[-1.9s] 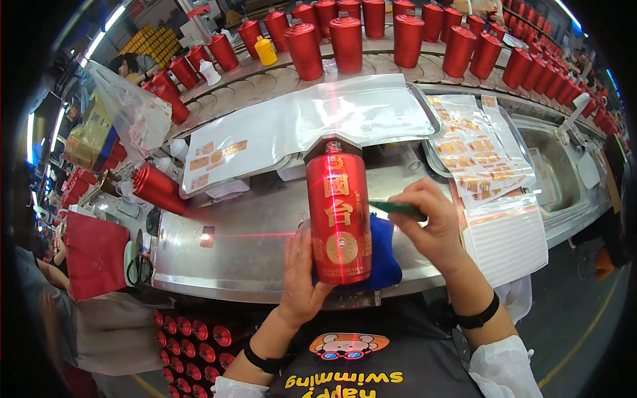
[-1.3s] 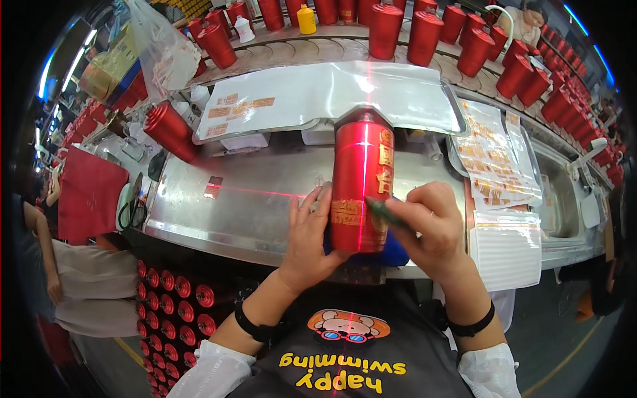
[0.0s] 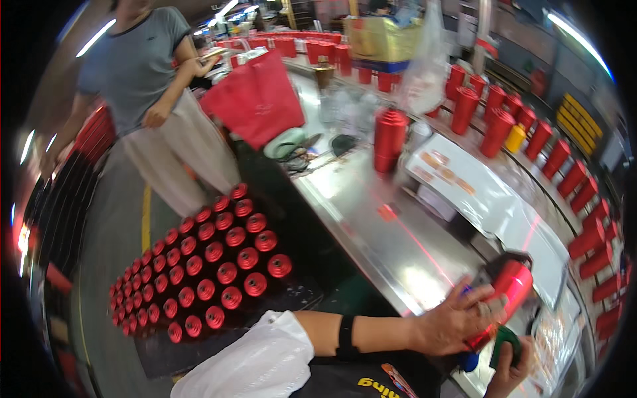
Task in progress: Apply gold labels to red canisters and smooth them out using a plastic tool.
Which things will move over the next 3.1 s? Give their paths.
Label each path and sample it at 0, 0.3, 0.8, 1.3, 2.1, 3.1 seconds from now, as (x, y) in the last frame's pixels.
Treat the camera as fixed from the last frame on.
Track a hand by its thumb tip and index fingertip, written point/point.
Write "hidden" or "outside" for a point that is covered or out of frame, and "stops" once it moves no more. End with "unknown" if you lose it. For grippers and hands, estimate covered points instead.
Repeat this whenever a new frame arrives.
green plastic scraper: (506, 346) (500, 342) (497, 344) (496, 344) (487, 353) (481, 362)
left hand: (473, 347)/(499, 309) (472, 345)/(497, 314) (463, 343)/(488, 302) (464, 341)/(487, 302) (469, 341)/(486, 299) (458, 344)/(470, 295)
right hand: (501, 344)/(510, 338) (505, 337)/(506, 335) (503, 339)/(504, 333) (500, 337)/(502, 330) (486, 345)/(492, 343) (473, 362)/(484, 356)

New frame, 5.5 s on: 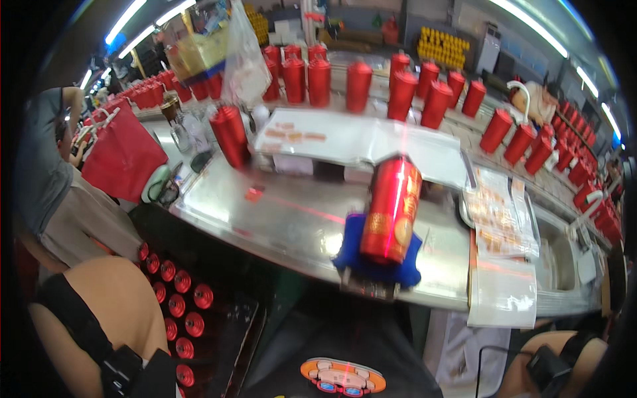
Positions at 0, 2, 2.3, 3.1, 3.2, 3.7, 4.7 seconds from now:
green plastic scraper: hidden (553, 306) hidden hidden hidden hidden (489, 265)
left hand: (251, 348)/(304, 238) (325, 300)/(332, 281) (372, 273)/(371, 235) (361, 257)/(343, 217) (361, 255)/(343, 216) (363, 255)/(347, 216) (361, 257)/(350, 213)

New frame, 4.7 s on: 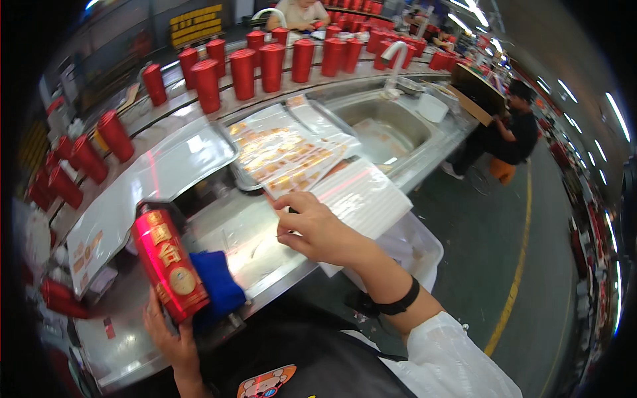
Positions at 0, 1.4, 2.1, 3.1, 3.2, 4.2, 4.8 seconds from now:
red canister with gold lettering: (168, 263) (151, 275) (163, 263) (167, 259) (167, 259) (165, 261) (156, 265)
green plastic scraper: (294, 211) (224, 266) (236, 269) (241, 268) stops
thin gold label strip: hidden (221, 307) (209, 300) stops
left hand: (189, 313)/(152, 288) (223, 330)/(174, 290) (187, 308)/(185, 314) (190, 305)/(177, 297) (189, 305)/(177, 296) (185, 305)/(164, 294) (194, 325)/(186, 323)
right hand: (286, 240)/(286, 232) (234, 309)/(229, 302) (226, 290)/(231, 286) (230, 284)/(239, 283) stops

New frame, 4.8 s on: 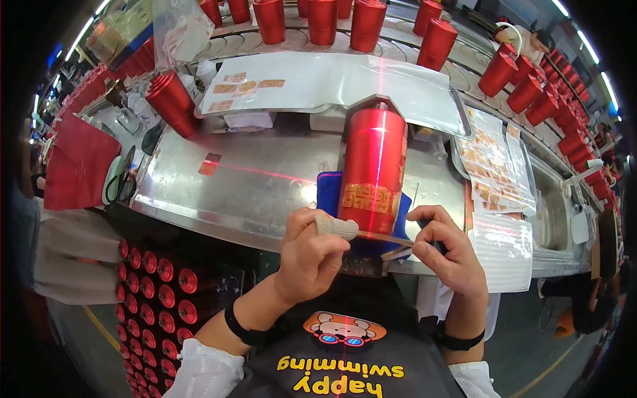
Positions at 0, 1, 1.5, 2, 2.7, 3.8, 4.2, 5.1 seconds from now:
left hand: (340, 246)/(342, 242) (357, 256)/(365, 254) (350, 254)/(363, 252) (349, 250)/(361, 252) (347, 250)/(361, 252) (351, 256)/(362, 254) stops
right hand: (413, 248)/(419, 248) (413, 248)/(420, 251) (411, 242)/(416, 245) (410, 238)/(416, 244) (413, 241)/(419, 248) (412, 243)/(416, 248) (409, 243)/(415, 248) (400, 244)/(407, 247)

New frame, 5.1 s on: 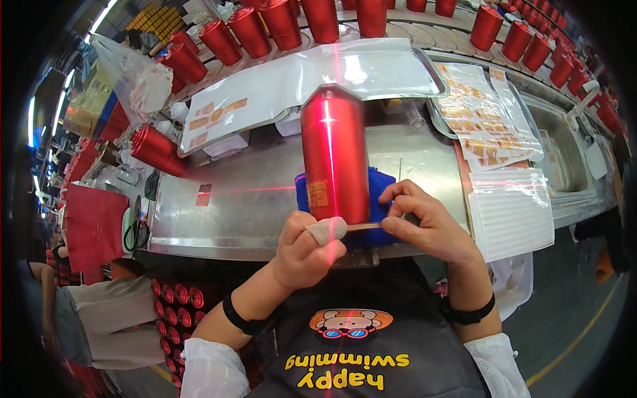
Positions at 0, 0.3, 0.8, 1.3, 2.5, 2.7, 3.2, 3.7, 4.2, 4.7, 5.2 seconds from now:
green plastic scraper: (410, 217) (408, 216) (405, 218) (404, 219) (401, 241) (392, 243) (393, 244) (390, 246) (391, 246) (392, 247) (402, 246)
thin gold label strip: (360, 227) (367, 225) (370, 225) (368, 226) (351, 230) (333, 231) (332, 231) (332, 232) (334, 233) (333, 234) (358, 232)
left hand: (338, 250)/(345, 246) (341, 252)/(352, 249) (348, 249)/(354, 252) (346, 249)/(352, 253) (341, 225)/(310, 180) (348, 222)/(313, 178) (345, 226)/(316, 181) (350, 226)/(309, 180) (352, 227)/(308, 181) (353, 227)/(308, 182) (341, 258)/(353, 256)
right hand: (385, 227)/(395, 228) (383, 228)/(393, 229) (379, 226)/(390, 227) (376, 226)/(388, 227) (403, 227)/(391, 204) (391, 232)/(379, 212) (390, 233)/(378, 213) (390, 234)/(376, 214) (391, 236)/(379, 216) (393, 234)/(379, 215) (402, 233)/(390, 214)

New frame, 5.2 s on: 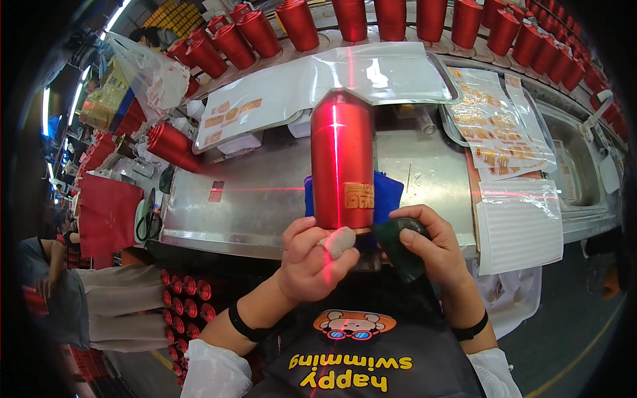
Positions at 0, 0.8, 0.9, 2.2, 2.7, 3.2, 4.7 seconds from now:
green plastic scraper: (401, 247) (423, 229) (425, 225) hidden hidden hidden (343, 236)
thin gold label strip: (358, 231) (362, 228) (361, 226) (349, 210) (349, 210) (349, 210) (345, 226)
left hand: (342, 256)/(353, 253) (344, 250)/(349, 239) (339, 246)/(338, 234) (322, 218)/(315, 209) (325, 217)/(317, 207) (325, 220)/(316, 210) (339, 217)/(322, 173)
right hand: (401, 235)/(391, 216) (426, 221)/(418, 203) (426, 215)/(420, 198) (421, 198)/(416, 182) (423, 193)/(419, 176) (429, 193)/(428, 176) (357, 254)/(345, 243)

